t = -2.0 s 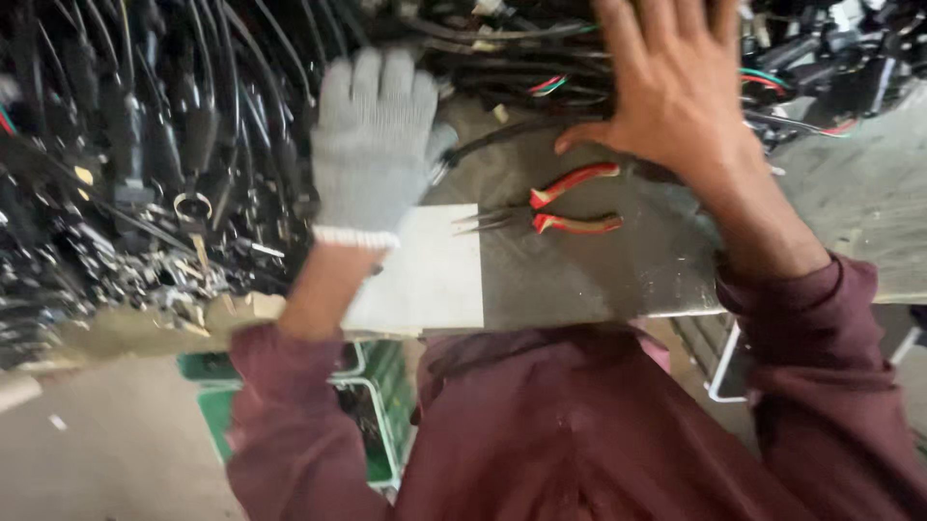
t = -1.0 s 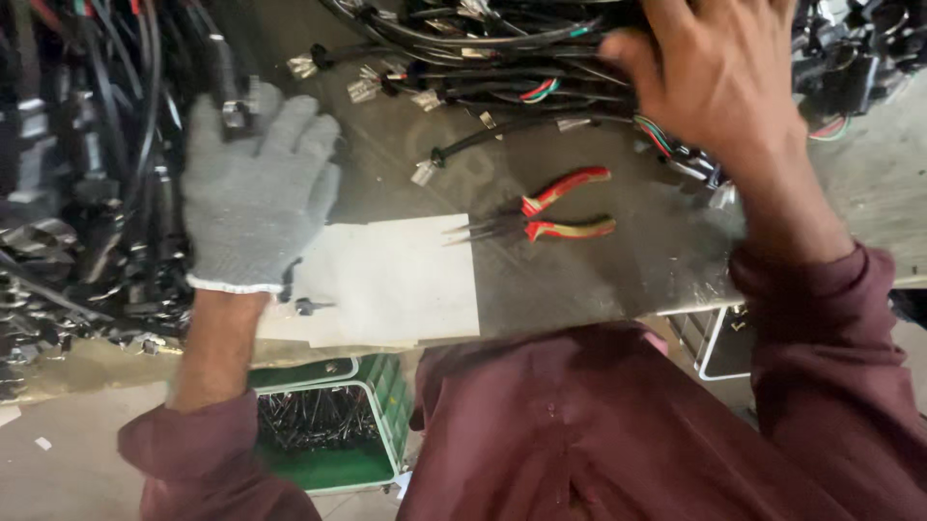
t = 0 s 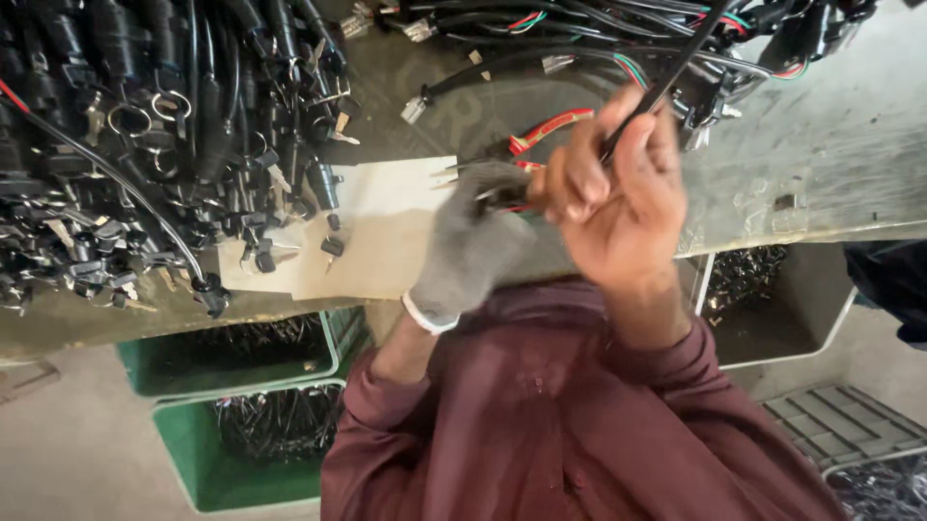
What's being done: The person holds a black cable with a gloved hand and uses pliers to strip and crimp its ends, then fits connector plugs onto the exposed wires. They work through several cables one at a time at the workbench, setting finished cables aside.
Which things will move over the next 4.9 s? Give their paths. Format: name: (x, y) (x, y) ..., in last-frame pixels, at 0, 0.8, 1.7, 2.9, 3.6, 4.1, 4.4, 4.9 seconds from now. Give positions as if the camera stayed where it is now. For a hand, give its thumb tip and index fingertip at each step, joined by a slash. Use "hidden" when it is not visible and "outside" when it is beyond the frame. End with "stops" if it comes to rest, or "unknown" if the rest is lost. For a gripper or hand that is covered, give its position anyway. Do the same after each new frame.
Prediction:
red and yellow needle-nose pliers: (521, 156) (521, 156) (521, 156) (521, 156) (521, 156) (530, 153) (547, 152) (545, 192)
black cable with key switch: (626, 127) (520, 161) (484, 95) (404, 115) (417, 224) (443, 102) (483, 104) (568, 147)
left hand: (521, 213)/(521, 188) (531, 287)/(529, 266) (502, 187)/(518, 197) (508, 194)/(498, 157) (525, 268)/(534, 232) (473, 185)/(489, 152) (476, 183)/(488, 171) (500, 225)/(498, 166)
right hand: (647, 127)/(599, 137) (595, 224)/(561, 156) (568, 161)/(530, 110) (522, 194)/(509, 179) (527, 279)/(484, 261) (500, 239)/(530, 136) (528, 188)/(557, 136) (506, 192)/(545, 168)

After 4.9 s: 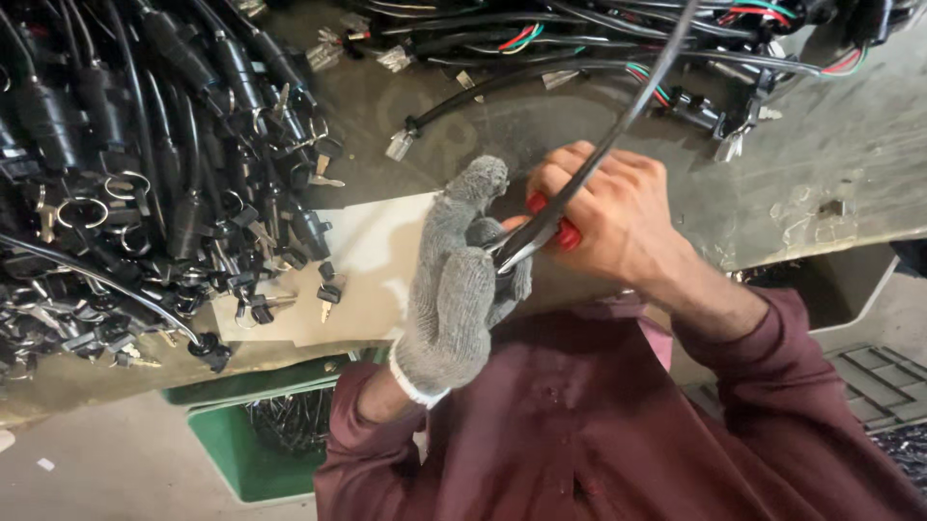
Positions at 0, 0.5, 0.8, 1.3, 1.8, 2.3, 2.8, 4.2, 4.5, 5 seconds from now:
red and yellow needle-nose pliers: (553, 220) (541, 221) (548, 224) (534, 237) (556, 241) (522, 189) (519, 169) stops
black cable with key switch: (577, 181) (526, 162) (529, 165) (525, 149) (605, 237) (264, 237) hidden hidden hidden hidden
black cable with key switch: hidden hidden hidden hidden hidden hidden hidden (605, 273) (645, 317) (385, 217)
left hand: (504, 275)/(498, 203) (512, 263)/(462, 188) (509, 256)/(463, 200) (509, 255)/(465, 195) (526, 331)/(532, 226) (329, 261)/(292, 225) (486, 205)/(449, 127) (578, 339)/(579, 301) (624, 339)/(628, 308) (451, 219)/(447, 192)
right hand: (510, 218)/(551, 191) (524, 238)/(532, 193) (545, 236)/(554, 205) (509, 253)/(533, 218) (512, 252)/(534, 223) (508, 225)/(532, 148) unknown

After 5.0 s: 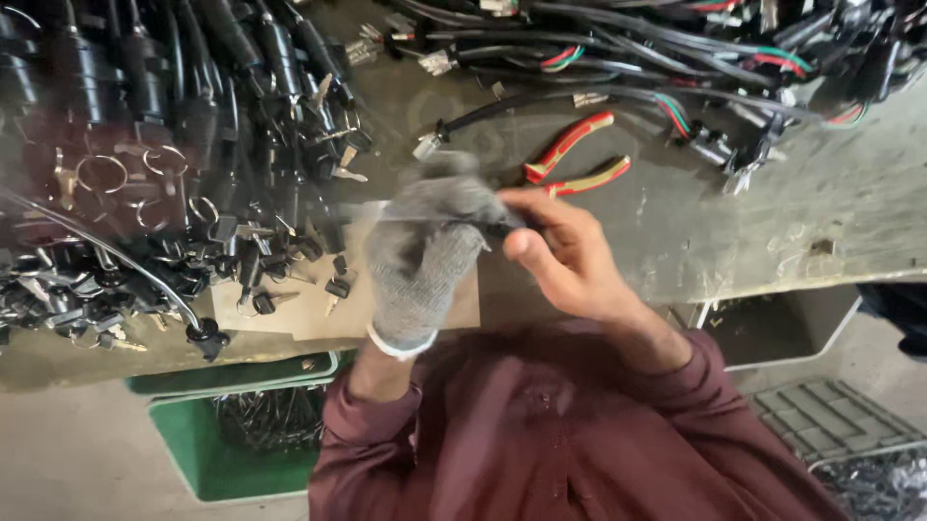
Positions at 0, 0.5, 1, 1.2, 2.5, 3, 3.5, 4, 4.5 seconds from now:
red and yellow needle-nose pliers: (542, 181) (542, 181) (542, 181) (542, 181) (547, 191) (567, 228) (560, 236) (566, 252) (584, 259)
black cable with key switch: (406, 217) (418, 274) (402, 213) (421, 242) (459, 153) (592, 211) (593, 208) (560, 198) (518, 182)
left hand: (475, 225)/(474, 198) (526, 274)/(499, 223) (520, 244)/(511, 203) (521, 274)/(543, 226) (475, 254)/(480, 221) (519, 278)/(512, 248) (519, 301)/(508, 205) (537, 293)/(489, 227) (516, 275)/(477, 207)
right hand: (507, 244)/(499, 191) (540, 250)/(526, 209) (519, 255)/(503, 244) (521, 273)/(493, 250) (538, 219)/(570, 157) (539, 238)/(541, 196) (510, 237)/(555, 219) (534, 253)/(566, 218) (542, 252)/(579, 241)

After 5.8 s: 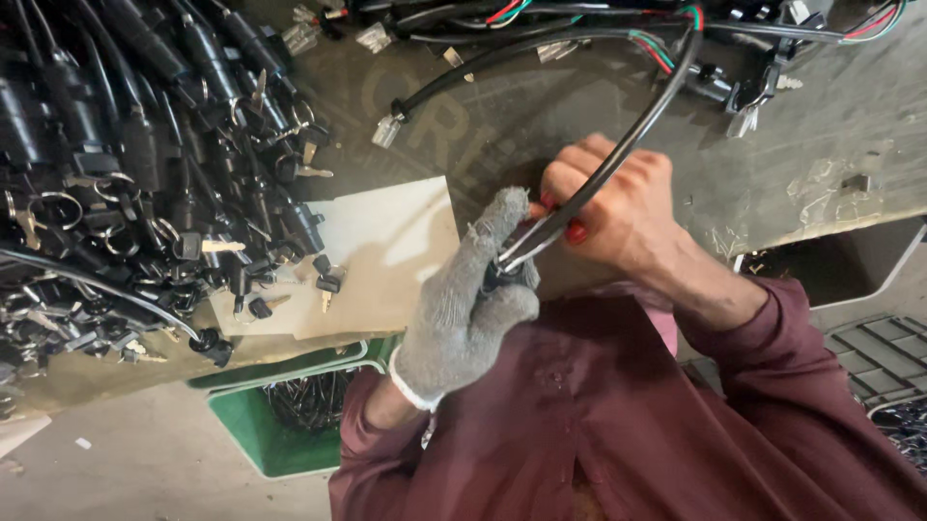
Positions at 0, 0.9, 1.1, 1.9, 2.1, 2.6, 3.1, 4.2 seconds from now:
red and yellow needle-nose pliers: (562, 217) (562, 242) (563, 240) (545, 229) (535, 225) (538, 157) stops
black cable with key switch: (597, 177) (548, 167) (552, 153) (612, 209) (555, 152) outside stops
left hand: (530, 294)/(508, 206) (508, 266)/(476, 223) (473, 258)/(467, 220) (538, 321)/(537, 225) (518, 262)/(482, 184) (286, 232)/(112, 210) (551, 236)/(537, 166) (485, 259)/(465, 202)
right hand: (528, 210)/(562, 200) (542, 247)/(567, 220) (549, 245)/(566, 219) (480, 237)/(534, 218) (515, 225)/(534, 199) (615, 3)/outside outside (466, 288)/(482, 274)

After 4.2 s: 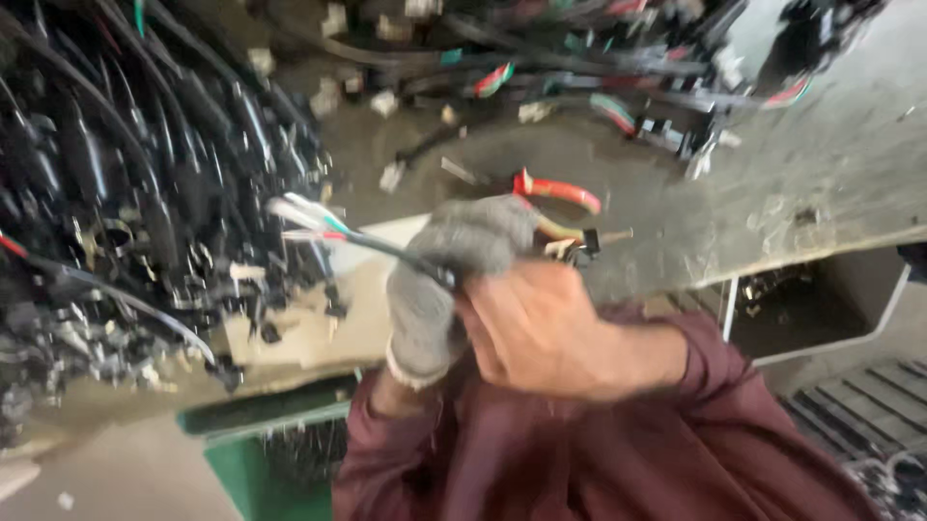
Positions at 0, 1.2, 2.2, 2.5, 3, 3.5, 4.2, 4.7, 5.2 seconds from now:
black cable with key switch: (449, 276) (422, 244) (458, 301) (462, 314) (460, 310) (433, 280) (423, 279) (430, 265) (495, 252)
left hand: (476, 284)/(459, 236) (468, 249)/(453, 217) (515, 299)/(493, 278) (524, 292)/(492, 260) (528, 278)/(499, 249) (480, 289)/(456, 244) (448, 289)/(461, 260) (380, 271)/(397, 232) (440, 270)/(461, 212)
right hand: (461, 313)/(474, 299) (504, 271)/(497, 228) (525, 267)/(511, 225) (529, 256)/(516, 222) (527, 250)/(517, 217) (538, 257)/(534, 222) (534, 259)/(528, 236) (531, 234)/(551, 202) (497, 282)/(500, 220)

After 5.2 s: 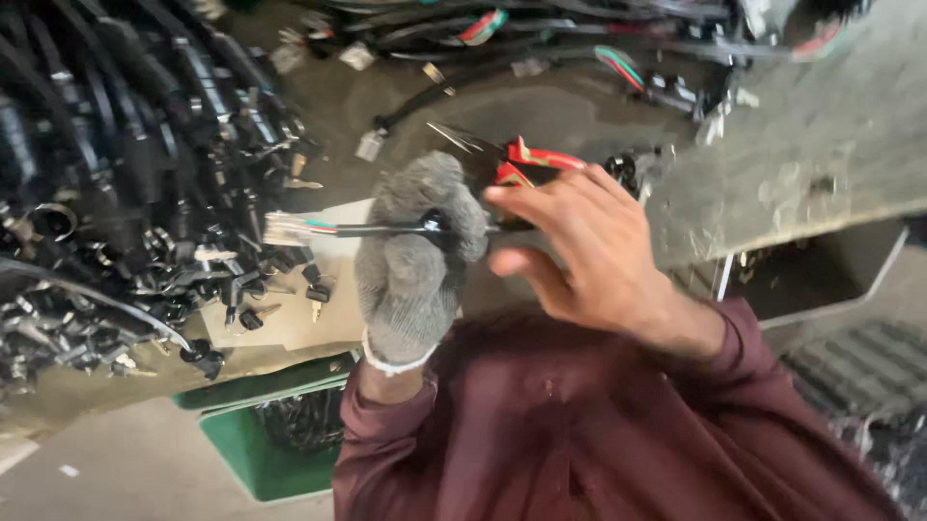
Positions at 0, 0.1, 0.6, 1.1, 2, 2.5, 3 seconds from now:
black cable with key switch: (485, 229) (487, 239) (490, 239) (488, 257) (486, 276) (678, 276) hidden
left hand: (424, 250)/(447, 183) (441, 252)/(453, 176) (471, 243)/(460, 197) (482, 261)/(465, 242) (482, 281)/(462, 279) (510, 280)/(495, 241) (486, 246)/(474, 213)
right hand: (488, 260)/(490, 192) (509, 241)/(511, 200) (481, 241)/(485, 215) (489, 261)/(488, 235) (500, 264)/(497, 252) (810, 70)/(802, 61) (651, 2)/outside

